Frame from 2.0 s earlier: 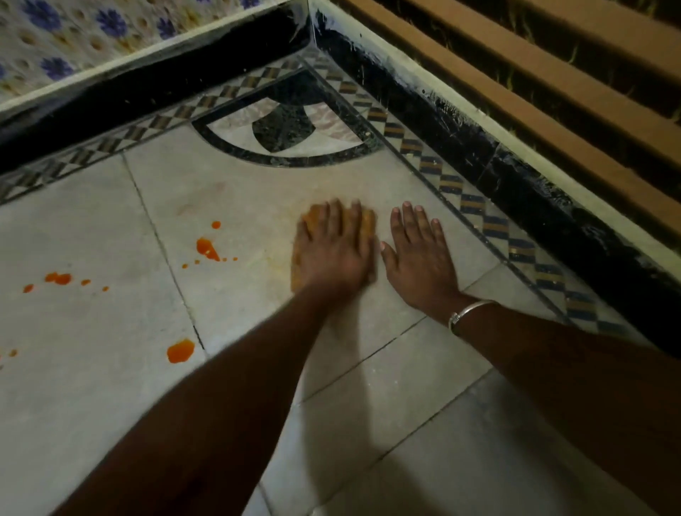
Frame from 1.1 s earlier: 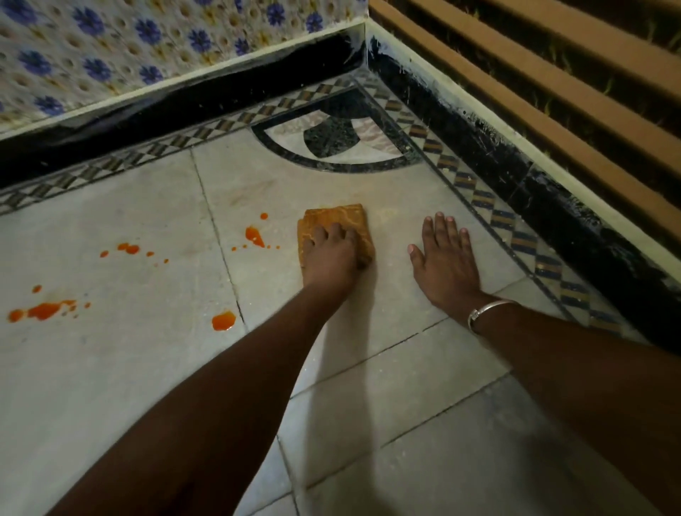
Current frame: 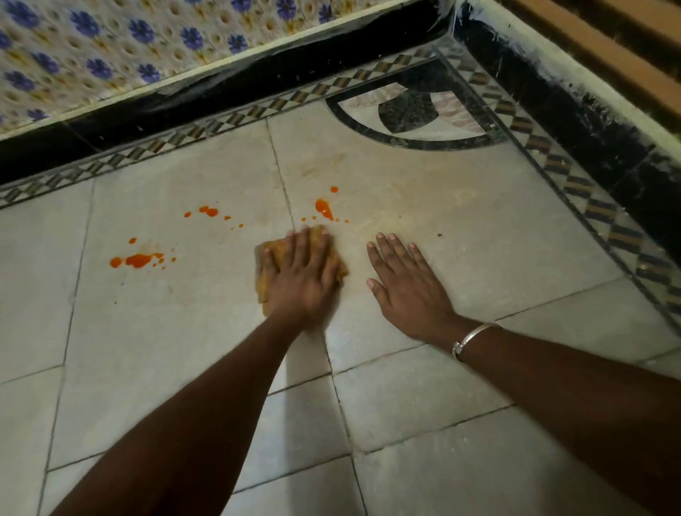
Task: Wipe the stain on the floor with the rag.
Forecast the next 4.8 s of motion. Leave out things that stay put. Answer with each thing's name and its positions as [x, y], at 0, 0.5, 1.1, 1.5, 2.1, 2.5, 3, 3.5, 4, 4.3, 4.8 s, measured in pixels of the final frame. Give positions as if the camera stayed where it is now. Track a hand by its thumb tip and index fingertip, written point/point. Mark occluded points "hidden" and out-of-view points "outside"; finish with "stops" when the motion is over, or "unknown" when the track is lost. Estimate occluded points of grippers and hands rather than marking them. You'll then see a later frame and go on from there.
folded orange rag: [299, 268] [274, 273] [291, 311] [250, 314] [278, 320] [270, 293] [277, 279] [303, 244] [339, 205] [323, 193] [307, 185]
left hand: [335, 264]/[323, 230] [305, 255]/[278, 230] [324, 288]/[291, 265] [282, 288]/[246, 271] [315, 290]/[277, 276] [269, 318]/[252, 251] [288, 312]/[289, 273] [304, 234]/[311, 230] [340, 173]/[329, 156] [359, 188]/[359, 167] [340, 170]/[330, 151]
right hand: [372, 279]/[375, 244] [374, 279]/[378, 243] [374, 279]/[378, 245] [376, 279]/[379, 245] [375, 280]/[379, 246] [351, 250]/[343, 213] [326, 260]/[332, 222] [374, 239]/[394, 209] [381, 201]/[402, 175] [383, 203]/[404, 179] [376, 205]/[392, 177]

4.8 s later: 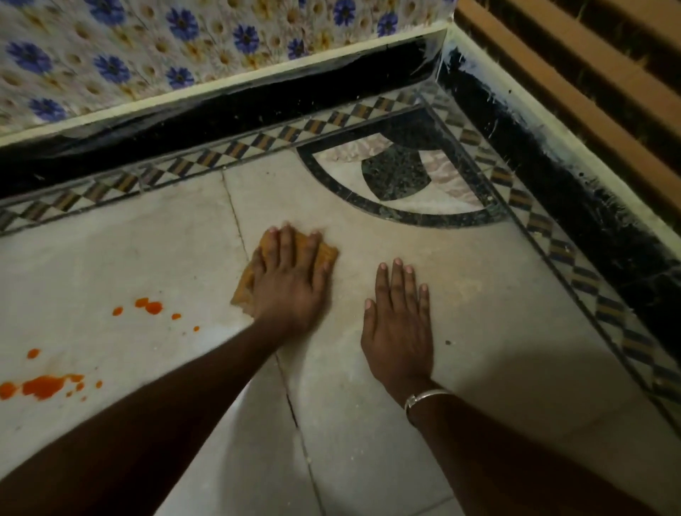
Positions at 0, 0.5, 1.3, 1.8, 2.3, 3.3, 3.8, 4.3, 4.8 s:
folded orange rag: [284, 275] [268, 280] [270, 261] [267, 292] [286, 316] [271, 283] [280, 227] [197, 207] [185, 329]
left hand: [326, 259]/[310, 228] [311, 263]/[292, 231] [306, 240]/[287, 214] [312, 273]/[288, 243] [334, 299]/[307, 265] [283, 289]/[269, 281] [274, 171]/[273, 180] [183, 118]/[189, 129] [187, 289]/[185, 294]
right hand: [371, 302]/[388, 266] [379, 301]/[398, 270] [371, 303]/[385, 266] [371, 303]/[386, 267] [372, 302]/[388, 266] [406, 284]/[405, 269] [503, 217]/[481, 216] [457, 149]/[441, 153] [297, 310]/[306, 287]

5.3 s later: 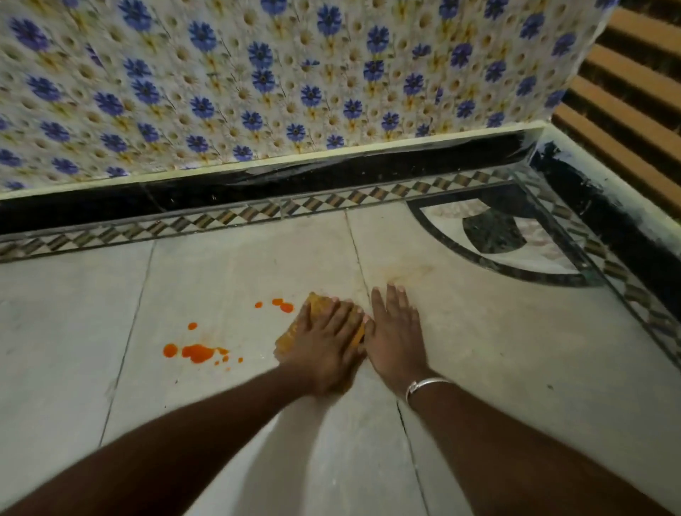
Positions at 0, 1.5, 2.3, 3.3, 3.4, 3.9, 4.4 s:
folded orange rag: [319, 333] [263, 306] [293, 323] [222, 378] [221, 380] [184, 360] [189, 350]
left hand: [360, 342]/[358, 309] [294, 297]/[280, 272] [325, 318]/[315, 289] [177, 341]/[165, 328] [207, 338]/[196, 317] [215, 338]/[199, 312] [221, 327]/[201, 301]
right hand: [367, 315]/[375, 286] [362, 325]/[373, 295] [364, 325]/[372, 297] [295, 331]/[302, 302] [277, 337]/[282, 305] [275, 350]/[279, 315] [270, 354]/[279, 316]

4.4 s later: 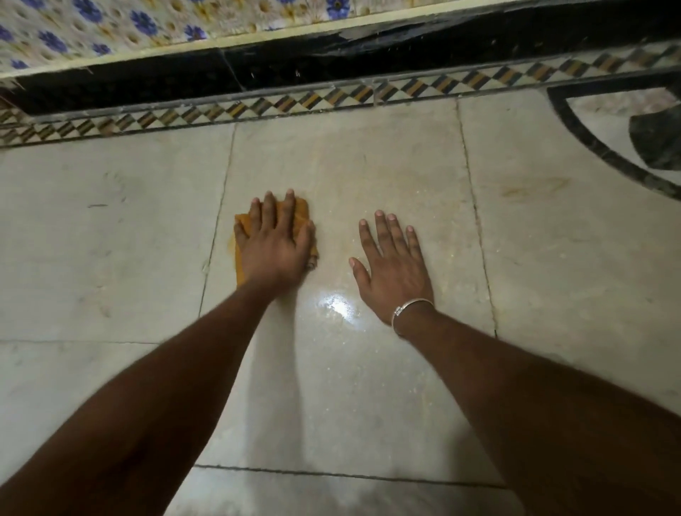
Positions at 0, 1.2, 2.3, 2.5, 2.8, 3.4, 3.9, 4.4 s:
folded orange rag: [275, 243] [289, 266] [296, 231] [231, 257] [288, 239] [218, 286] [325, 318] [235, 322]
left hand: [307, 223]/[286, 193] [321, 236]/[284, 218] [333, 216]/[312, 187] [252, 230]/[217, 220] [323, 225]/[302, 195] [244, 268]/[227, 276] [293, 273]/[278, 251] [259, 302]/[224, 279]
right hand: [356, 258]/[369, 220] [362, 257]/[368, 221] [363, 257]/[368, 222] [364, 257]/[369, 221] [363, 258]/[368, 222] [382, 243]/[379, 230] [391, 255]/[390, 232] [353, 287]/[362, 246]

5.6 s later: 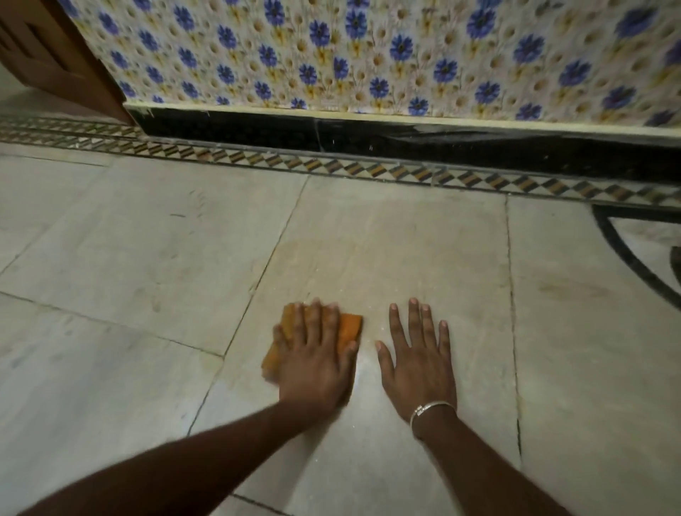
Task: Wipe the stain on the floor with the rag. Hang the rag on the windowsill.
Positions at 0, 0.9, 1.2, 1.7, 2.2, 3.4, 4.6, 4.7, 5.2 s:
folded orange rag: [312, 346] [268, 276] [256, 281] [266, 400] [358, 318] [384, 285] [410, 271] [414, 271] [419, 282]
left hand: [352, 342]/[329, 304] [291, 259]/[266, 246] [281, 268]/[264, 248] [304, 391]/[266, 346] [353, 287]/[369, 281] [390, 258]/[398, 255] [372, 141]/[398, 203] [361, 180]/[407, 227] [405, 260]/[412, 202]
right hand: [383, 341]/[400, 308] [399, 286]/[412, 257] [399, 293]/[412, 267] [371, 332]/[388, 311] [367, 278]/[371, 281] [436, 230]/[445, 229] [428, 220]/[414, 217] [445, 212]/[428, 206] [446, 250]/[446, 241]

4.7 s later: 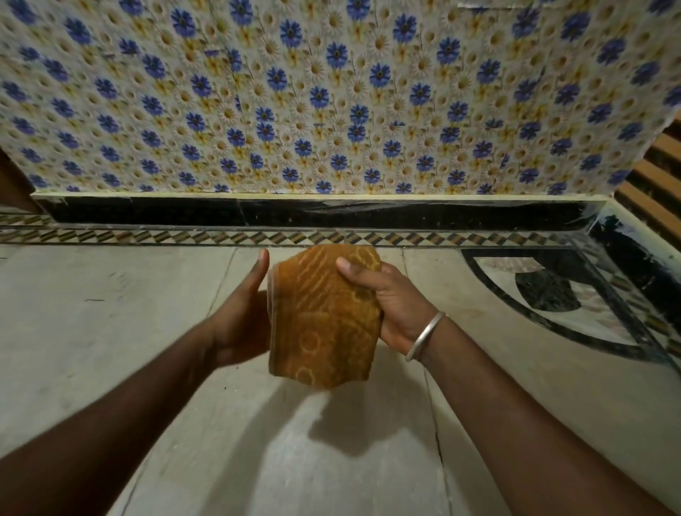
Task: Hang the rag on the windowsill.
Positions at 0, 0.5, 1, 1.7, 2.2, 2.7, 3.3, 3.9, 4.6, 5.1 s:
folded orange rag: [323, 314] [330, 323] [329, 307] [332, 301] [327, 306] [331, 292] [343, 282] [388, 100] hidden hidden
left hand: [273, 249]/[317, 281] [315, 306]/[316, 261] [310, 295]/[309, 258] [314, 270]/[303, 240] [323, 295]/[322, 271] [305, 270]/[312, 262] [334, 275]/[330, 242] [375, 80]/[377, 59] unknown
right hand: [335, 266]/[326, 263] [345, 294]/[347, 288] [346, 306]/[353, 269] [347, 269]/[356, 270] [359, 258]/[355, 264] [354, 276]/[347, 276] [357, 285]/[361, 248] [410, 85]/[407, 56] unknown

